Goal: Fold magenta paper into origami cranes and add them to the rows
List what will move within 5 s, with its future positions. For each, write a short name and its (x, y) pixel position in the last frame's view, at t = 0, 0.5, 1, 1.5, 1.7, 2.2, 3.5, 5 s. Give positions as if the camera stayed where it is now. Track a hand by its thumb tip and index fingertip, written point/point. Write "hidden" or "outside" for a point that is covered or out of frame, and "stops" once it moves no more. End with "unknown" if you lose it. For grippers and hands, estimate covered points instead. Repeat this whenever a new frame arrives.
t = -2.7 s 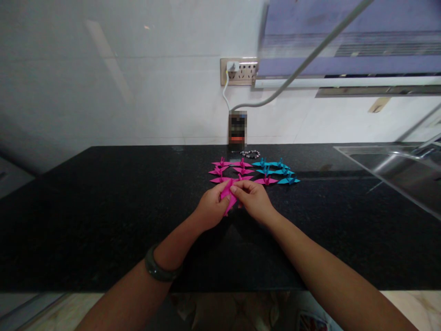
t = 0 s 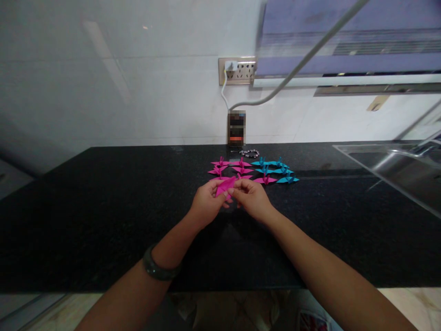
left hand: (232, 193)/(230, 183) (233, 193)/(232, 183) (232, 194)/(233, 184) (232, 194)/(229, 176) (227, 186)/(221, 175) (230, 190)/(230, 194) (228, 188)/(230, 189) (230, 186)/(233, 191)

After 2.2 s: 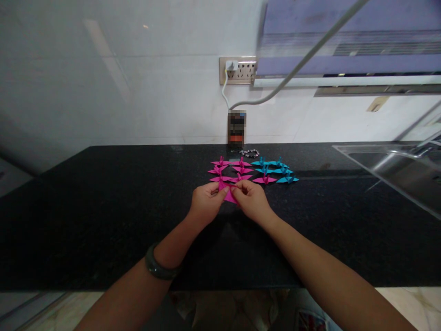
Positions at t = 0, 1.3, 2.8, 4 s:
right hand: (233, 189)/(234, 195) (229, 187)/(230, 189) (235, 188)/(232, 185) (240, 179)/(236, 179)

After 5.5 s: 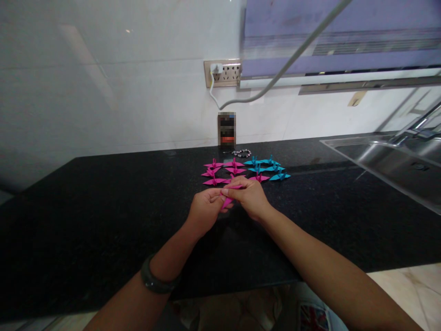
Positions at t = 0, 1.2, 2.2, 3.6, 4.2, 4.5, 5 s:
magenta folded origami paper: (228, 196) (229, 194) (225, 194) (230, 194) (227, 194) (223, 191) (219, 187)
left hand: (230, 196)/(231, 193) (235, 198)/(234, 195) (234, 201)/(232, 199) (236, 208)/(239, 190) (232, 198)/(233, 195) (228, 193)/(228, 191) (224, 189)/(226, 184)
right hand: (224, 190)/(225, 189) (228, 183)/(230, 194) (225, 186)/(227, 197) (231, 180)/(232, 189) (224, 191)/(225, 191) (228, 186)/(223, 183) (225, 194)/(220, 181)

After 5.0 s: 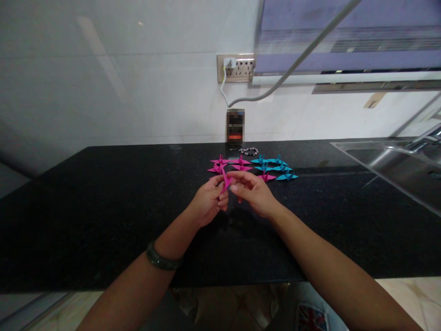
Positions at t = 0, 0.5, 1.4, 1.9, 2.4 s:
left hand: (231, 185)/(233, 179) (234, 190)/(237, 184) (228, 184)/(230, 183) (226, 182)/(229, 183) (222, 180)/(225, 181)
right hand: (232, 189)/(227, 176) (230, 188)/(235, 176) (234, 189)/(230, 179) (228, 200)/(225, 181) (232, 186)/(230, 179)

